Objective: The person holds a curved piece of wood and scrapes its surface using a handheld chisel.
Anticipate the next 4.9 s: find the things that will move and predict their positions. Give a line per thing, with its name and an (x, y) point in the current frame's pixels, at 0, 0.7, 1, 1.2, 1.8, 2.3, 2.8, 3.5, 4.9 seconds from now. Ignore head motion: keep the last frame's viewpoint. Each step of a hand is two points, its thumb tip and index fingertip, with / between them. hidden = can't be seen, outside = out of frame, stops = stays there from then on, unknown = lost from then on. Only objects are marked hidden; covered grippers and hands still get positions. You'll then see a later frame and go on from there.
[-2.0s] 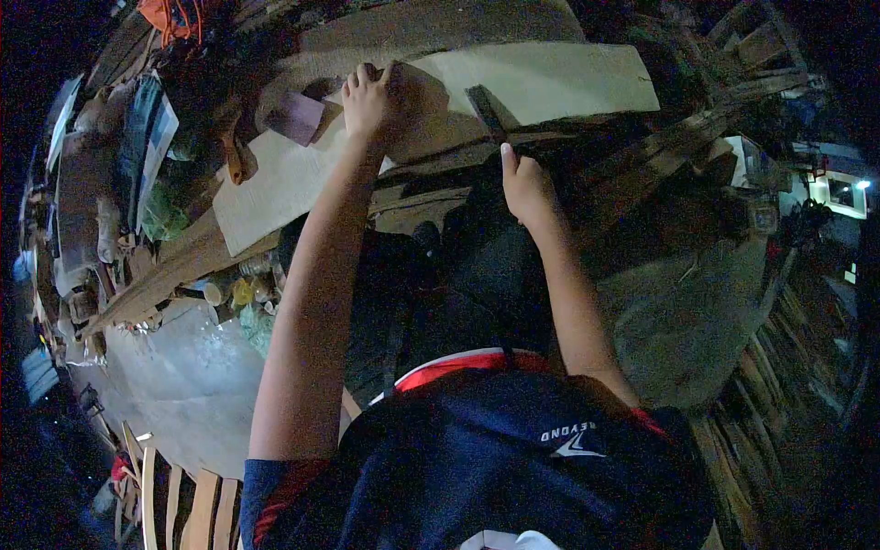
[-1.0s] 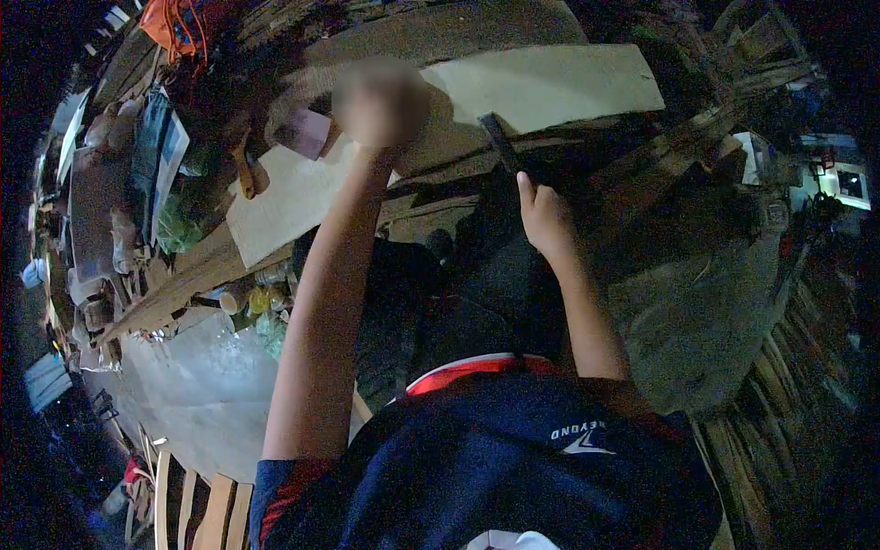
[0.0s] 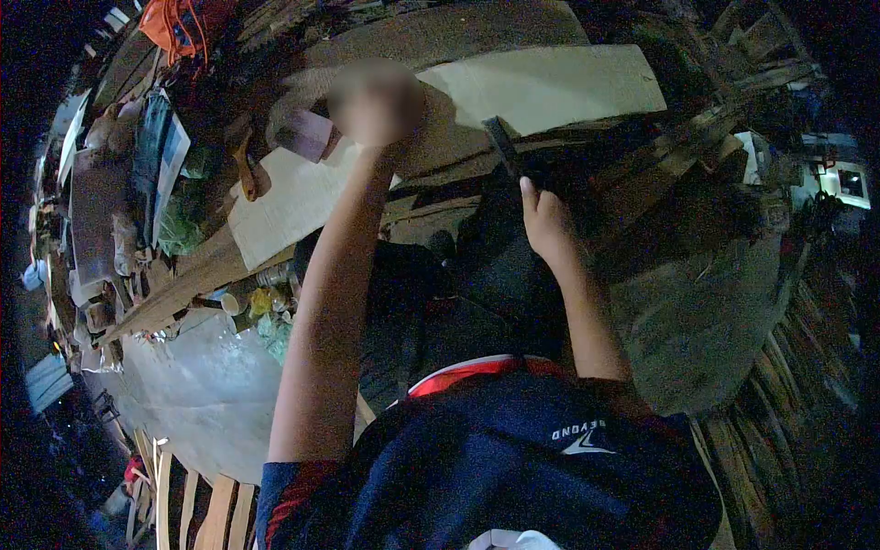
blue-handled chisel: (520, 172) (507, 153) (509, 156) (513, 175) (519, 175) (514, 158) (519, 171) (504, 124) (526, 179)
right hand: (523, 179)/(534, 214) (511, 160)/(523, 194) (512, 162)/(527, 194) (510, 211)/(532, 206) (525, 214)/(530, 196) (522, 184)/(527, 164) (529, 200)/(531, 183) (508, 137)/(509, 122) (538, 206)/(538, 187)

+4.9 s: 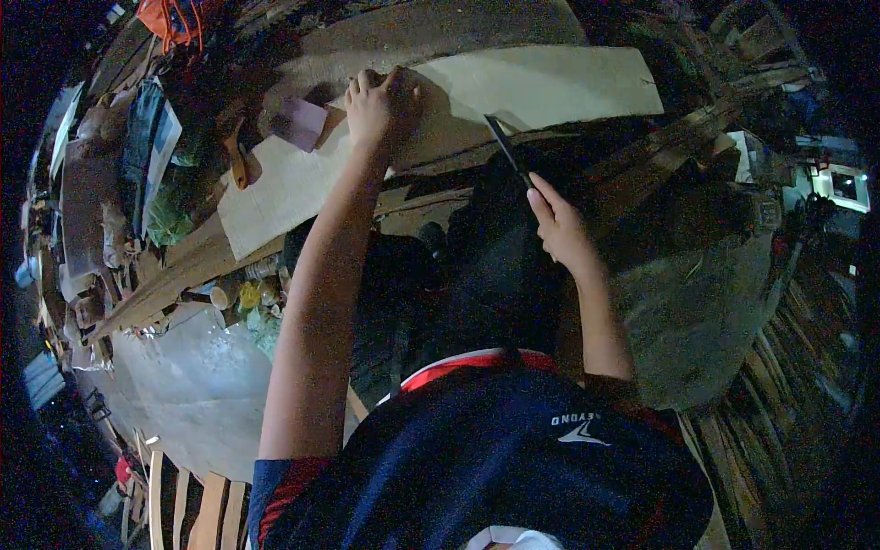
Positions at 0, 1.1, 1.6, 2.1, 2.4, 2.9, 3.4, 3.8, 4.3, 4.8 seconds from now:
blue-handled chisel: (520, 168) (507, 151) (510, 153) (490, 114) (520, 189) (615, 269) (662, 257) (520, 180) (521, 189) (513, 157)
left hand: (416, 91)/(395, 68) (412, 89)/(392, 63) (412, 92)/(393, 67) (413, 90)/(390, 65) (412, 92)/(392, 68) (529, 109)/(522, 88) (460, 208)/(460, 193) (339, 301)/(332, 285) (382, 153)/(379, 135) (386, 96)/(402, 63)
right hand: (531, 195)/(532, 177) (516, 177)/(520, 162) (518, 179)/(521, 160) (497, 131)/(494, 138) (531, 213)/(528, 214) (625, 277)/(609, 270) (657, 270)/(655, 262) (525, 207)/(529, 179) (530, 220)/(530, 194) (524, 191)/(524, 167)

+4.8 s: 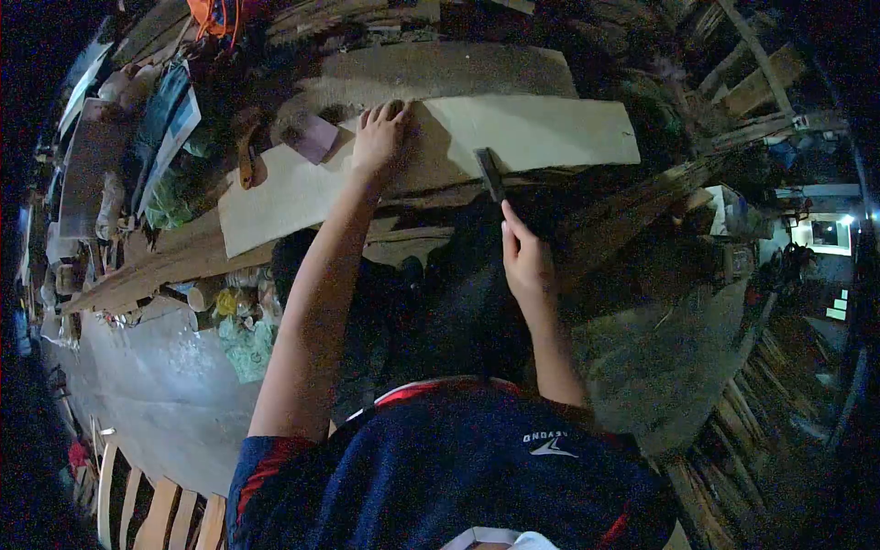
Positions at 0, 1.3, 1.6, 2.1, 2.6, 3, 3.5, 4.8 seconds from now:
blue-handled chisel: (499, 195) (495, 192) (497, 192) (496, 180) (493, 160) (490, 142) stops
right hand: (505, 227)/(508, 206) (500, 224)/(503, 202) (505, 225)/(507, 201) (500, 210)/(504, 187) (498, 187)/(498, 168) (494, 159)/(492, 142) stops

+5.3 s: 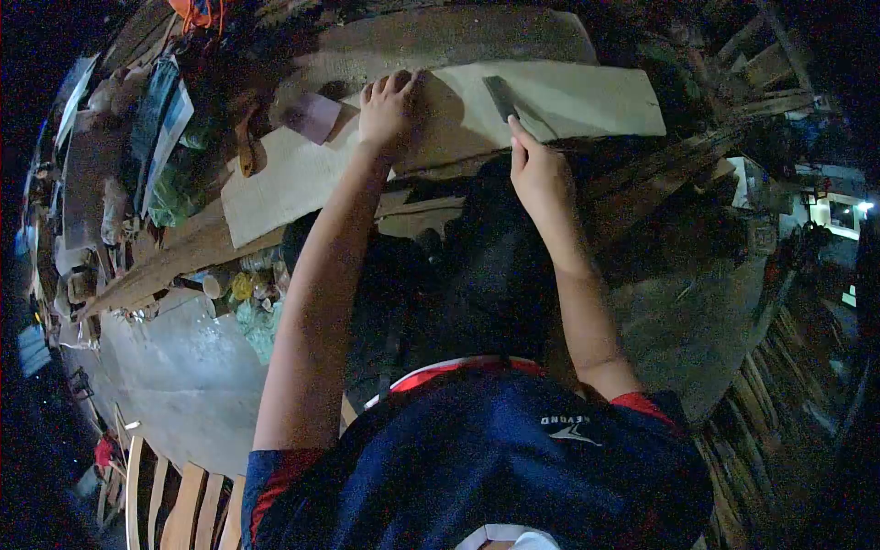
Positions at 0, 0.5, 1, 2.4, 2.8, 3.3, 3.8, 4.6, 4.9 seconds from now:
blue-handled chisel: (512, 118) (504, 99) (511, 104) (535, 114) (535, 114) (527, 97) (526, 98) (526, 96) (522, 91)
right hand: (512, 136)/(511, 116) (505, 113)/(503, 94) (513, 124)/(511, 105) (536, 133)/(537, 113) (533, 128)/(534, 111) (526, 108)/(525, 92) (525, 112)/(526, 93) (528, 104)/(527, 87) (522, 98)/(522, 81)

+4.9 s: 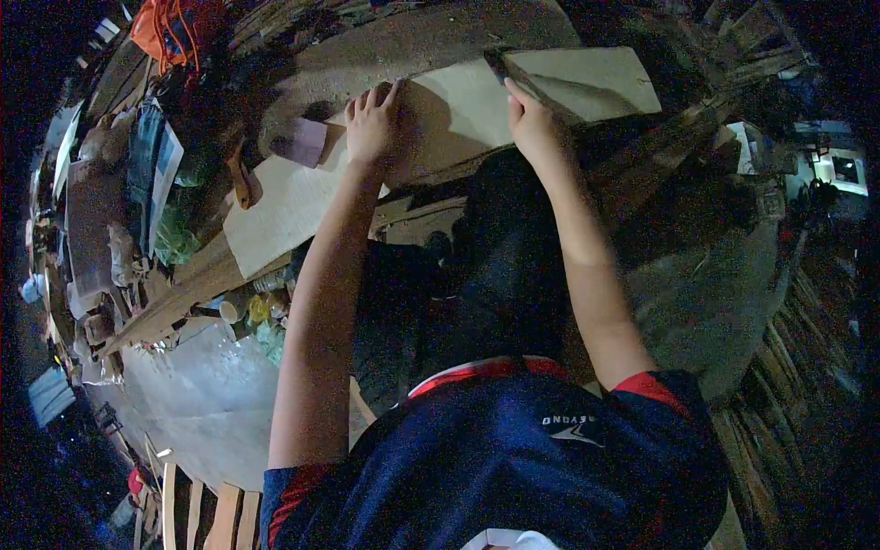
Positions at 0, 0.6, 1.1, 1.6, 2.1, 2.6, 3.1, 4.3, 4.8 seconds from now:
blue-handled chisel: (509, 87) (500, 106) (447, 91) (446, 89) (439, 87) (444, 87) (435, 93) (445, 78) (436, 76)
left hand: (405, 115)/(398, 78) (399, 113)/(398, 81) (398, 121)/(395, 82) (395, 119)/(397, 81) (405, 128)/(393, 83) (401, 121)/(396, 79) (405, 123)/(392, 82) (413, 120)/(388, 90) (399, 118)/(382, 98)
right hand: (510, 94)/(507, 76) (500, 144)/(506, 108) (417, 131)/(404, 114) (389, 147)/(398, 118) (383, 129)/(399, 107) (384, 129)/(395, 106) (380, 130)/(389, 109) (391, 100)/(405, 85) (369, 107)/(391, 83)

